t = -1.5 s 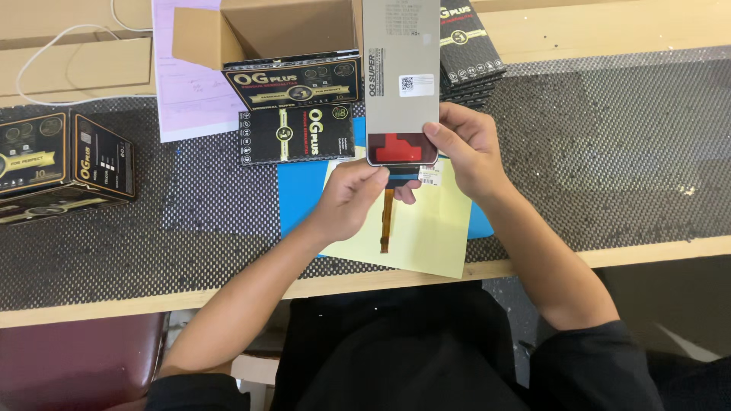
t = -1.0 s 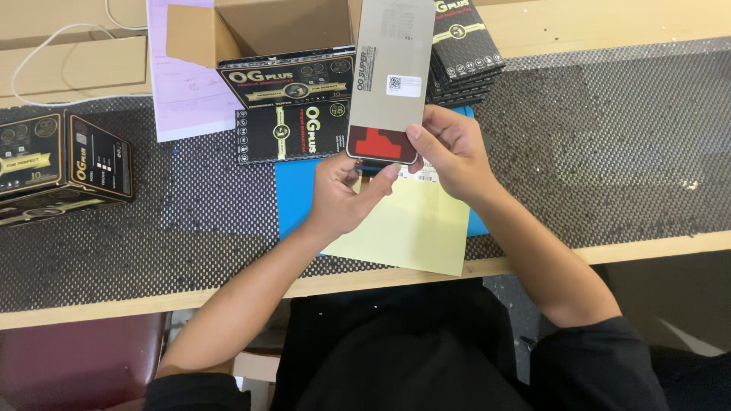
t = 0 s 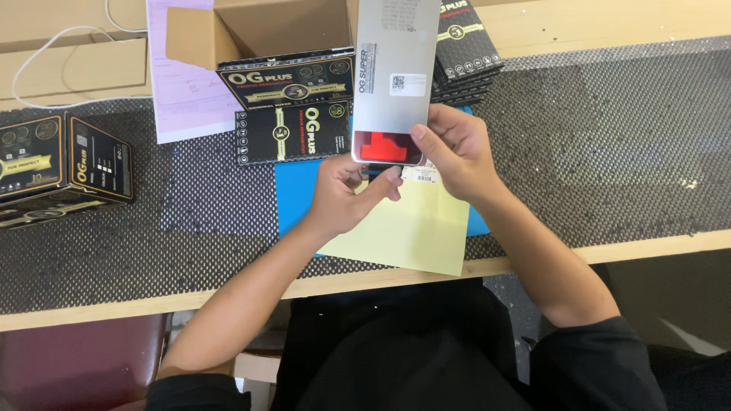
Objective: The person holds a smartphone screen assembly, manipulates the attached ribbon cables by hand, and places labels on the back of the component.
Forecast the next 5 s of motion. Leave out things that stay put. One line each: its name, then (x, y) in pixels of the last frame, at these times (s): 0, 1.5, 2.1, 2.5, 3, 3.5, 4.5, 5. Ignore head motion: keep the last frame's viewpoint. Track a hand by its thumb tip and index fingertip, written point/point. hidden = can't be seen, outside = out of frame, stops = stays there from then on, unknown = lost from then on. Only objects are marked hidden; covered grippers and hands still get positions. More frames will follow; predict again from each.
phone screen assembly with ribbon cable: (394, 71) (455, 36) (444, 45) (412, 71) (386, 135) (392, 174) (385, 133) (382, 131)
left hand: (399, 176)/(400, 181) (423, 221)/(425, 212) (424, 233)/(419, 217) (394, 165)/(413, 155) (382, 187)/(375, 189) (380, 190)/(379, 176) (327, 136)/(323, 135) (329, 123)/(334, 121)
right hand: (414, 127)/(402, 127) (477, 70)/(463, 81) (462, 77)/(444, 81) (426, 109)/(414, 114) (420, 147)/(423, 172) (419, 149)/(421, 169) (476, 125)/(462, 129) (452, 115)/(435, 129)

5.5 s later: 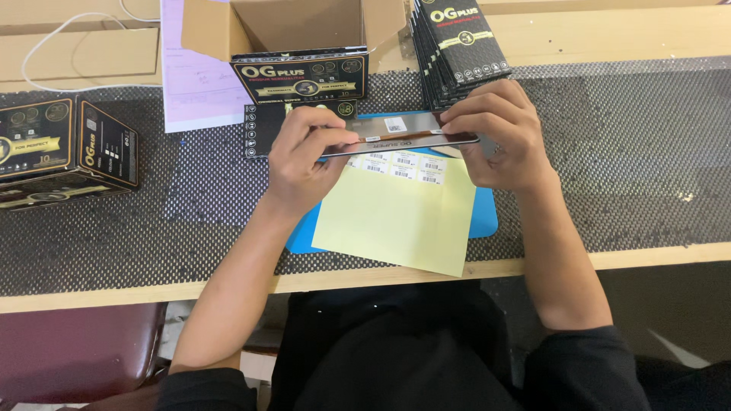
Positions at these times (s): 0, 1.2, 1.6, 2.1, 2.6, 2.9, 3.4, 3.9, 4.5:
phone screen assembly with ribbon cable: (394, 131) (405, 187) (410, 190) (400, 183) (428, 169) (424, 150) (421, 152) (396, 110) (399, 125)
left hand: (356, 130)/(355, 136) (401, 175)/(398, 185) (399, 174)/(398, 188) (387, 165)/(386, 184) (375, 145)/(366, 145) (359, 140)/(361, 154) (360, 141)/(360, 157) (380, 160)/(378, 178) (383, 145)/(368, 99)
right hand: (455, 123)/(442, 132) (390, 170)/(390, 161) (387, 167)/(390, 158) (397, 172)/(394, 173) (412, 156)/(434, 167) (455, 145)/(464, 142) (444, 145)/(448, 135) (443, 114)/(430, 109) (427, 124)/(429, 109)

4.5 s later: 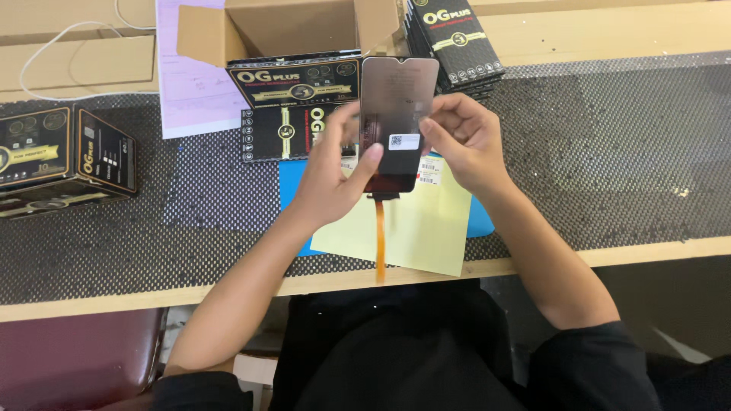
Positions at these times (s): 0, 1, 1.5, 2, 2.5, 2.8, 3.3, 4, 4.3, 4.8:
phone screen assembly with ribbon cable: (395, 126) (378, 142) (373, 139) (360, 134) (351, 132) (352, 132) (356, 133) (363, 133) stops
yellow barcode label sheet: (394, 212) (398, 217) (397, 211) (398, 208) (402, 192) (399, 192) (402, 194) stops
left hand: (379, 146)/(364, 100) (370, 147)/(371, 138) (360, 145)/(362, 135) (351, 144)/(348, 132) (343, 142)/(336, 130) (345, 141)/(336, 129) (347, 144)/(340, 131) (355, 146)/(351, 131) (356, 146)/(355, 132) (358, 146)/(358, 132)
right hand: (422, 124)/(424, 109) (429, 175)/(415, 161) (431, 165)/(430, 148) (438, 179)/(450, 158) (435, 141)/(445, 123) (437, 146)/(441, 131) (430, 148)/(437, 130) (435, 149)/(436, 139) (433, 144)/(429, 132) (421, 149)/(426, 142)

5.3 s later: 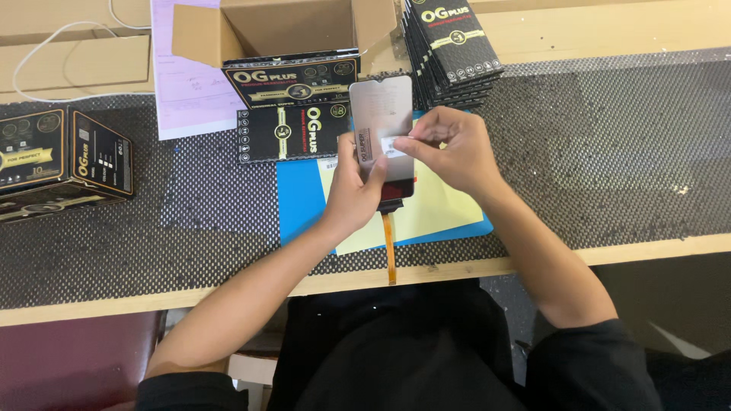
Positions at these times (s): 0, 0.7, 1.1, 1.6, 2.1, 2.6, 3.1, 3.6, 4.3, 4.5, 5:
phone screen assembly with ribbon cable: (383, 137) (387, 135) (402, 145) (433, 112) (444, 82) (443, 81) hidden hidden hidden hidden hidden
black OG Plus sleeve: (294, 132) (294, 132) (294, 132) (295, 132) (323, 143) (332, 147) (349, 146) (299, 19) (323, 48) (323, 48) (281, 46)
black OG Plus sleeve: (457, 37) (457, 37) (457, 37) (457, 37) (457, 37) (457, 37) (457, 37) (457, 37) (457, 37) (457, 37) (495, 14)
small white barcode label: (394, 145) (394, 135) (413, 145) (446, 109) (458, 81) (449, 94) hidden hidden hidden hidden hidden
left hand: (382, 157)/(373, 141) (391, 162)/(380, 137) (398, 171)/(390, 141) (345, 157)/(324, 106) (365, 162)/(337, 111) (393, 169)/(346, 86) (386, 163)/(350, 92) (241, 39)/(260, 9) (303, 56)/(319, 46) (331, 55)/(314, 33) (364, 157)/(362, 135)
right hand: (399, 142)/(412, 136) (406, 124)/(415, 117) (391, 156)/(411, 120) (455, 92)/(484, 40) (482, 75)/(514, 40) (473, 80)/(512, 46) (398, 138)/(396, 114) (422, 123)/(416, 104) (417, 128)/(408, 121) (414, 130)/(407, 125) (440, 105)/(440, 58)

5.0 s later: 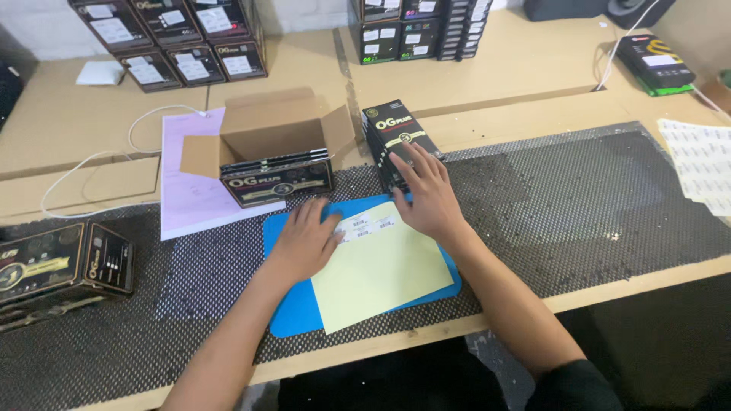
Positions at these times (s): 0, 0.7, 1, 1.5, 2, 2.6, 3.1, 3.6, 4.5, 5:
phone screen assembly with ribbon cable: hidden hidden hidden hidden (392, 175) (374, 225) (377, 211) (331, 178) (335, 170) (341, 172)
black OG Plus sleeve: (402, 137) (305, 213) (263, 226) (295, 223) (295, 214) (266, 236) stops
clear printed protective film: hidden hidden hidden hidden (394, 175) (374, 225) (377, 211) (338, 210) (403, 210) (401, 209)
left hand: (340, 238)/(337, 219) (322, 237)/(323, 182) (334, 256)/(298, 190) (324, 228)/(337, 191) (344, 240)/(319, 183) (365, 257)/(367, 234) (374, 266)/(374, 218) (353, 231)/(326, 193) (351, 239)/(309, 179) (354, 241)/(319, 186)
right hand: (397, 190)/(390, 156) (365, 239)/(343, 233) (351, 258)/(334, 232) (372, 212)/(367, 213) (432, 156)/(421, 169) (399, 179)/(393, 182) (405, 171)/(407, 160) (364, 242)/(365, 241) (460, 185)/(461, 187) (455, 185)/(456, 186)

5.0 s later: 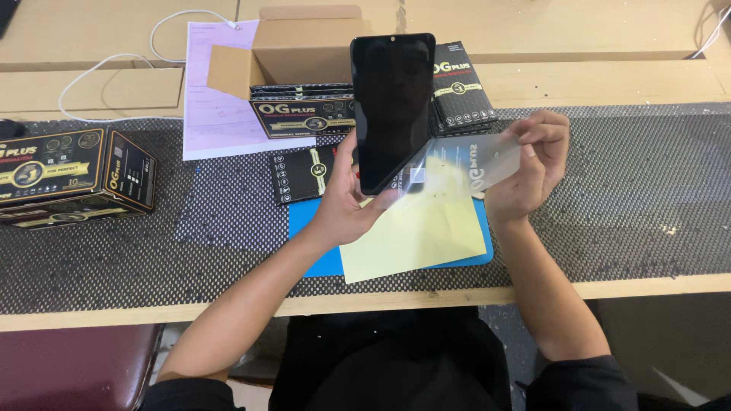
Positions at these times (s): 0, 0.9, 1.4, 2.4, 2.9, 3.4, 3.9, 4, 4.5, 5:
phone screen assembly with ribbon cable: (392, 112) (393, 116) (379, 106) (367, 101) (346, 93) (405, 140) (407, 194) (403, 193) (405, 179) (404, 177)
clear printed protective film: (453, 166) (450, 169) (446, 162) (432, 159) (356, 206) (431, 136) (419, 170) (413, 169) (407, 162) (406, 159)
left hand: (393, 194)/(364, 125) (394, 194)/(366, 126) (389, 186)/(356, 120) (384, 173)/(349, 110) (374, 176)/(336, 122) (382, 178)/(384, 142) (371, 184)/(395, 173) (367, 175)/(389, 176) (346, 154)/(375, 168) (340, 147)/(372, 160)
right hand: (527, 146)/(526, 147) (525, 145)/(521, 148) (519, 144)/(516, 146) (498, 152)/(493, 154) (368, 268)/(366, 265) (493, 129)/(487, 131) (466, 134)/(464, 137) (464, 132)/(459, 137) (486, 138)/(484, 140) (488, 142)/(487, 141)

